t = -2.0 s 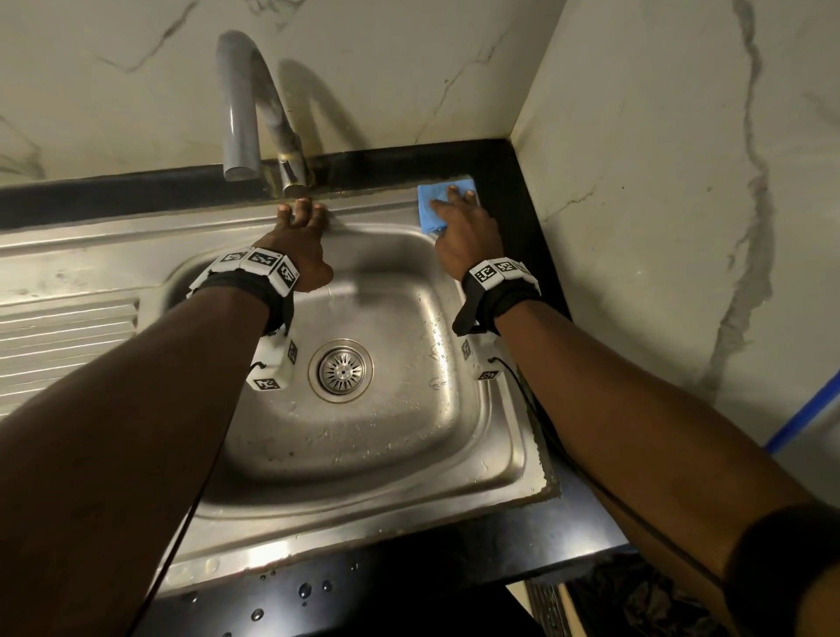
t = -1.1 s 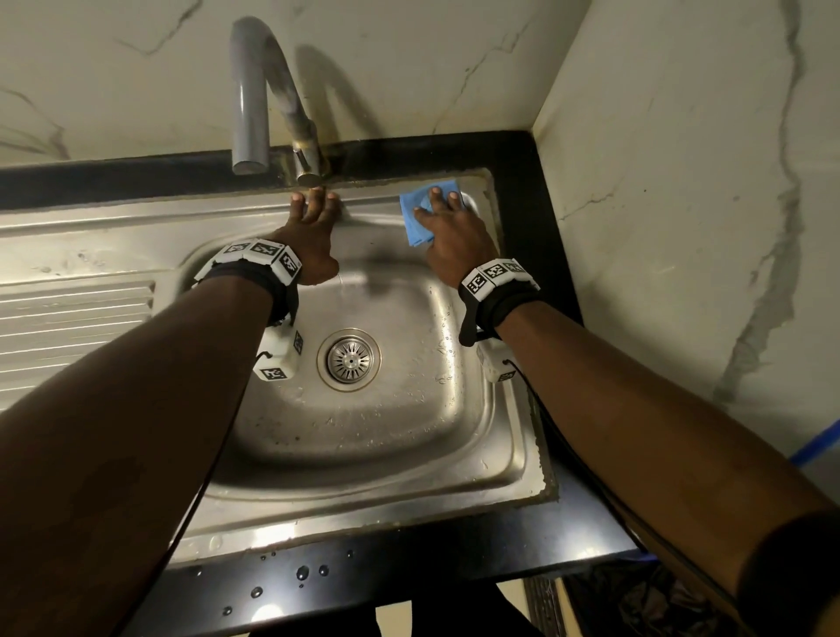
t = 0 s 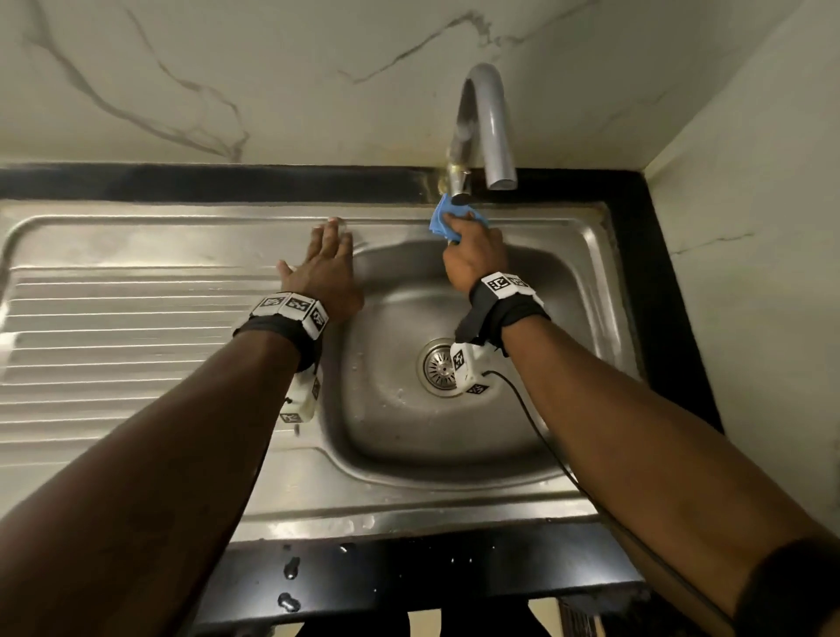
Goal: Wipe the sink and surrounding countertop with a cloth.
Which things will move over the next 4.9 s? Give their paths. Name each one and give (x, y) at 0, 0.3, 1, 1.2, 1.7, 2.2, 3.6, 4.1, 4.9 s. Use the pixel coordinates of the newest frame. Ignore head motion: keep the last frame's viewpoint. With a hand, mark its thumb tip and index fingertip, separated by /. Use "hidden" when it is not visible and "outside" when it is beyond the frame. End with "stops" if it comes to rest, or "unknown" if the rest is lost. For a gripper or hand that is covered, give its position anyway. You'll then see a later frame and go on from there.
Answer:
blue cleaning cloth: (453, 218) (380, 235) (306, 253) (291, 243) (310, 256) (360, 232) (327, 199) (305, 194) (405, 184)
left hand: (361, 294)/(351, 230) (306, 309)/(262, 251) (299, 324)/(245, 264) (297, 322)/(246, 264) (297, 327)/(242, 263) (293, 326)/(237, 261) (299, 327)/(242, 266) stops
right hand: (463, 243)/(452, 215) (377, 265)/(370, 236) (308, 282)/(298, 250) (289, 269)/(280, 239) (336, 275)/(305, 272) (375, 257)/(349, 248) (315, 226)/(319, 208) (315, 218)/(299, 193) (411, 203)/(402, 177)

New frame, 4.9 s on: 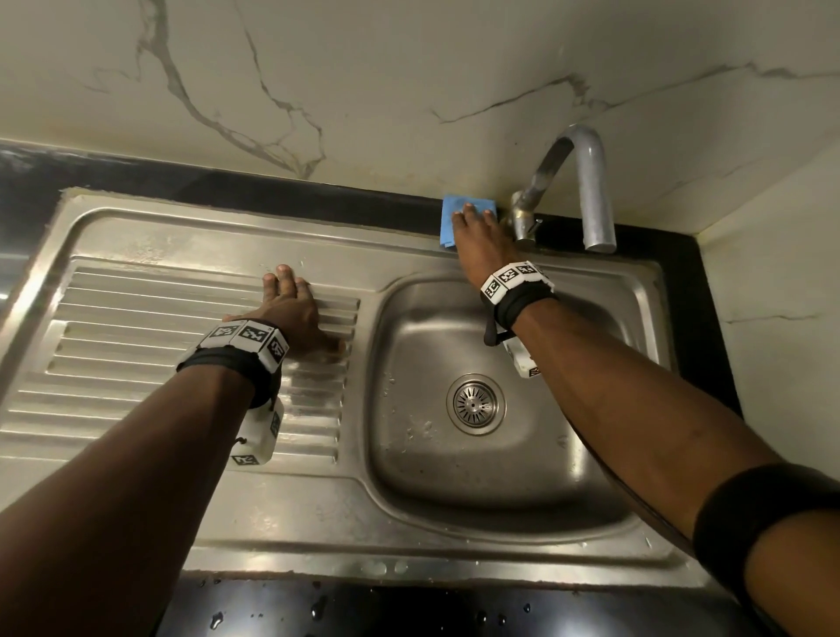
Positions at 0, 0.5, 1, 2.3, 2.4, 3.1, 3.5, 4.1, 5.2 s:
blue cleaning cloth: (466, 221) (465, 244) (382, 262) (353, 294) (351, 308) (335, 407) (324, 464) (291, 453) (286, 388)
left hand: (343, 348)/(293, 280) (344, 346)/(294, 280) (346, 345)/(292, 279) (341, 351)/(282, 289) (323, 383)/(267, 326) (307, 625)/(260, 512) (284, 632)/(258, 542) (278, 625)/(253, 538) (274, 594)/(245, 513)
right hand: (471, 240)/(463, 213) (462, 273)/(463, 241) (385, 290)/(376, 264) (363, 319)/(345, 294) (363, 335)/(340, 310) (357, 435)/(329, 411) (347, 500)/(311, 467) (306, 497)/(276, 457) (320, 416)/(285, 395)

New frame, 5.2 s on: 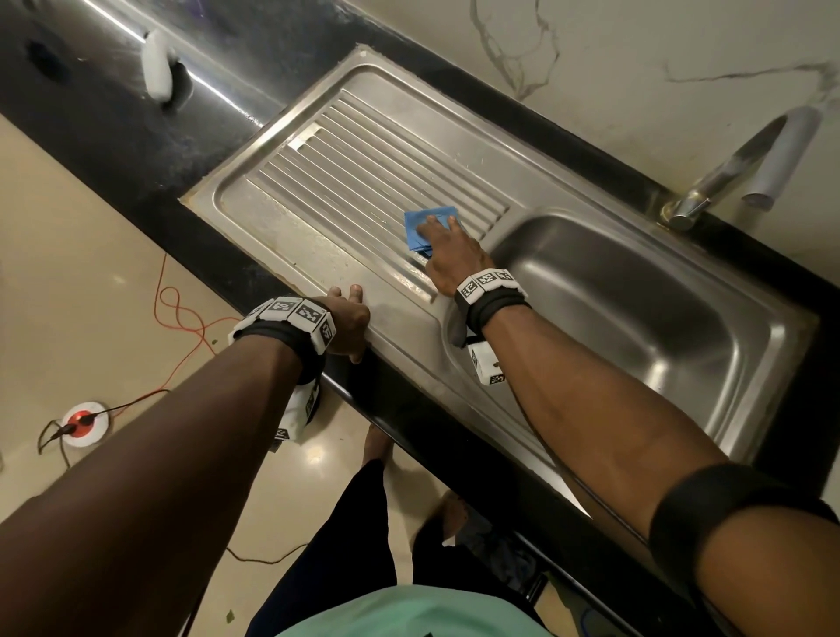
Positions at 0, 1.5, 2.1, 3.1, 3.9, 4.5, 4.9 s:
blue cleaning cloth: (430, 227) (488, 193) (479, 241) (427, 327) (412, 343) (411, 357) (381, 360)
left hand: (349, 355)/(355, 303) (358, 355)/(356, 298) (369, 357)/(359, 301) (379, 373)/(361, 319) (339, 387)/(355, 312) (328, 408)/(359, 311) (329, 405)/(361, 329)
right hand: (441, 260)/(426, 234) (486, 220)/(480, 195) (475, 272)/(472, 241) (425, 361)/(420, 318) (419, 382)/(404, 340) (395, 392)/(406, 352) (358, 397)/(369, 349)

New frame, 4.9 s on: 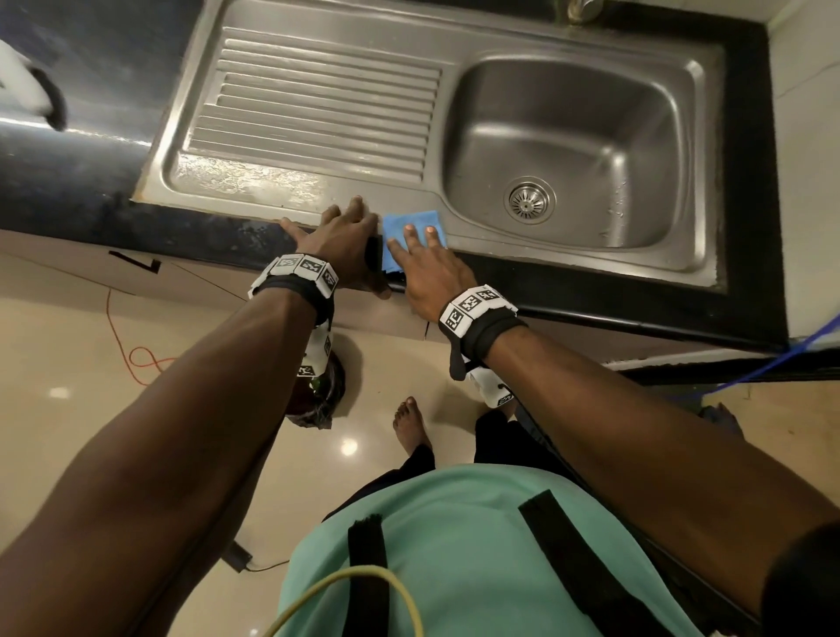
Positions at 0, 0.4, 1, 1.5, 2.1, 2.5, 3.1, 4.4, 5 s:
blue cleaning cloth: (412, 239) (410, 268) (420, 249) (450, 242) (428, 275) (481, 296) (443, 264) (482, 271) (451, 297)
left hand: (388, 301)/(376, 231) (392, 293)/(383, 230) (392, 295)/(381, 222) (391, 299)/(382, 225) (390, 301)/(396, 229) (390, 301)/(399, 230) stops
right hand: (409, 279)/(396, 237) (423, 302)/(391, 268) (431, 292)/(403, 250) (466, 269)/(443, 242) (449, 311)/(413, 286) (504, 330)/(470, 303) (447, 306)/(427, 266) (483, 310)/(473, 269) (463, 331)/(434, 309)

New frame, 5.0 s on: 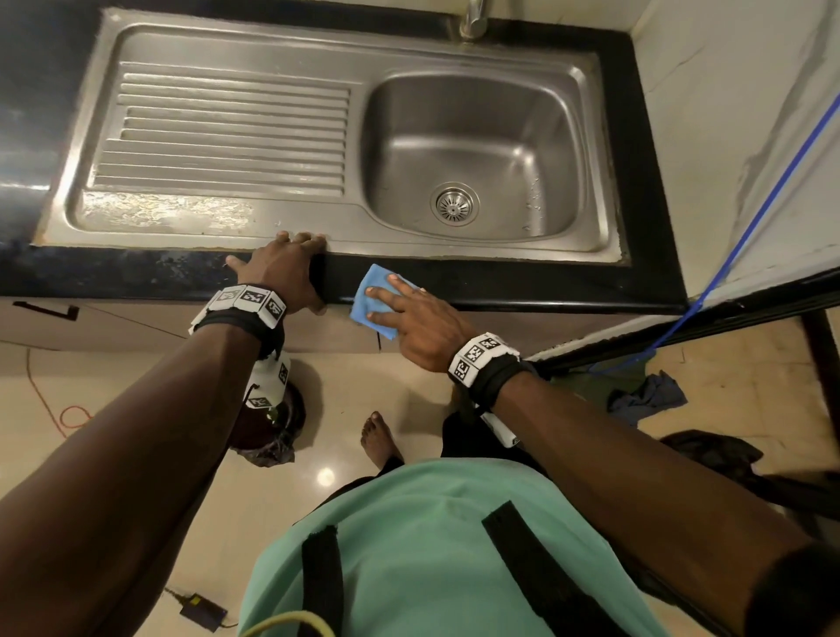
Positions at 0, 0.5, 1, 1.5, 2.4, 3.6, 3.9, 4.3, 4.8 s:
blue cleaning cloth: (383, 301) (455, 291) (430, 274) (416, 287) (387, 240) (422, 264) (463, 266) (501, 289) (437, 280)
left hand: (322, 317)/(326, 249) (322, 317)/(326, 249) (323, 318)/(325, 250) (363, 321)/(341, 235) (379, 308)/(356, 219) (377, 313)/(360, 246) stops
right hand: (399, 332)/(369, 315) (471, 321)/(442, 302) (435, 311)/(414, 276) (429, 317)/(403, 292) (400, 268)/(376, 244) (431, 299)/(411, 262) (476, 299)/(452, 265) (505, 331)/(491, 292) (448, 314)/(425, 288)

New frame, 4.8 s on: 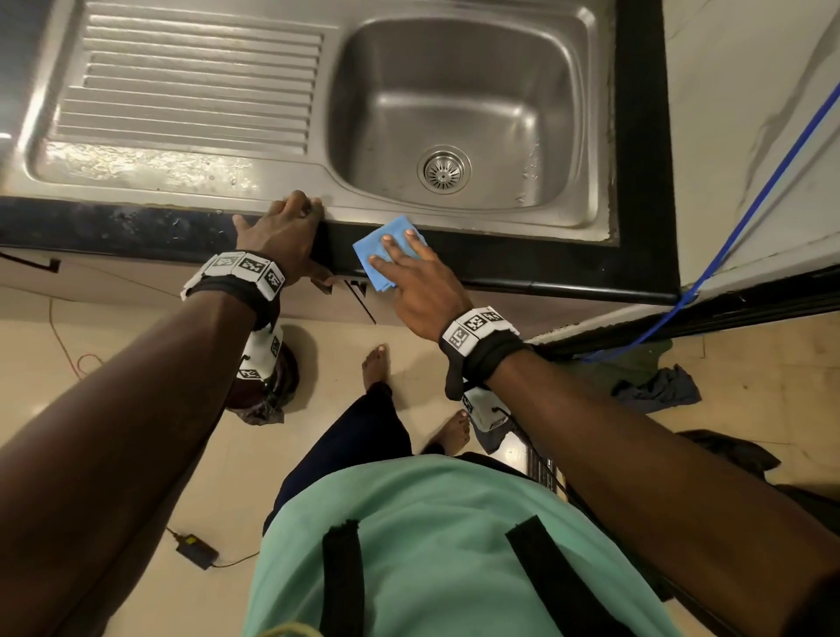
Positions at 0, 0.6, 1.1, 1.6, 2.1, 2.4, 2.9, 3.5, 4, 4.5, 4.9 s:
blue cleaning cloth: (390, 251) (370, 262) (449, 273) (403, 228) (368, 194) (402, 201) (475, 206) (444, 204) (500, 212) (500, 234) (505, 255)
left hand: (330, 287)/(316, 210) (330, 287)/(313, 210) (334, 293)/(315, 226) (334, 291)/(314, 228) (329, 293)/(311, 220) (331, 293)/(310, 223) (334, 288)/(313, 220) (338, 293)/(321, 210) (429, 288)/(419, 211) (459, 287)/(457, 229) (468, 290)/(457, 228)
right hand: (398, 289)/(378, 258) (392, 293)/(355, 277) (466, 303)/(441, 290) (422, 262)/(392, 238) (382, 223)/(365, 198) (418, 224)/(401, 201) (489, 236)/(473, 210) (466, 231)/(441, 202) (500, 246)/(492, 213) (493, 279)/(490, 232) (499, 305)/(493, 255)

